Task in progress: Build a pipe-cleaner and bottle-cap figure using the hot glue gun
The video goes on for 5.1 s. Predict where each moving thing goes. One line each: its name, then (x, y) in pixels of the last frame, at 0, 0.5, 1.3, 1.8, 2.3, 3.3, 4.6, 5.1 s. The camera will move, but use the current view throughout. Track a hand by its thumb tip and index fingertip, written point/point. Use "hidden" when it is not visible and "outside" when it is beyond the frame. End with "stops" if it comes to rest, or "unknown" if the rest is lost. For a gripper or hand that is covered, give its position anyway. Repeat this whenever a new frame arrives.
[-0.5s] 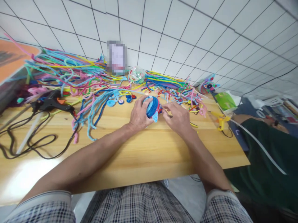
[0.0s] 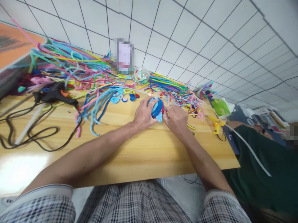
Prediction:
right hand: (166, 109)/(165, 113) (167, 113)/(167, 115) (167, 111)/(167, 113) (176, 135)/(179, 142) (180, 115)/(180, 124) (160, 157)/(160, 155) (171, 114)/(173, 108) (162, 112)/(164, 102)

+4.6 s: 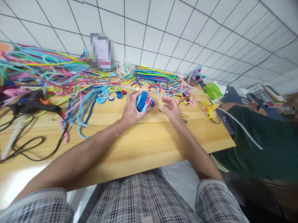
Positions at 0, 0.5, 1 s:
right hand: (157, 105)/(161, 99) (147, 104)/(150, 94) (148, 106)/(151, 93)

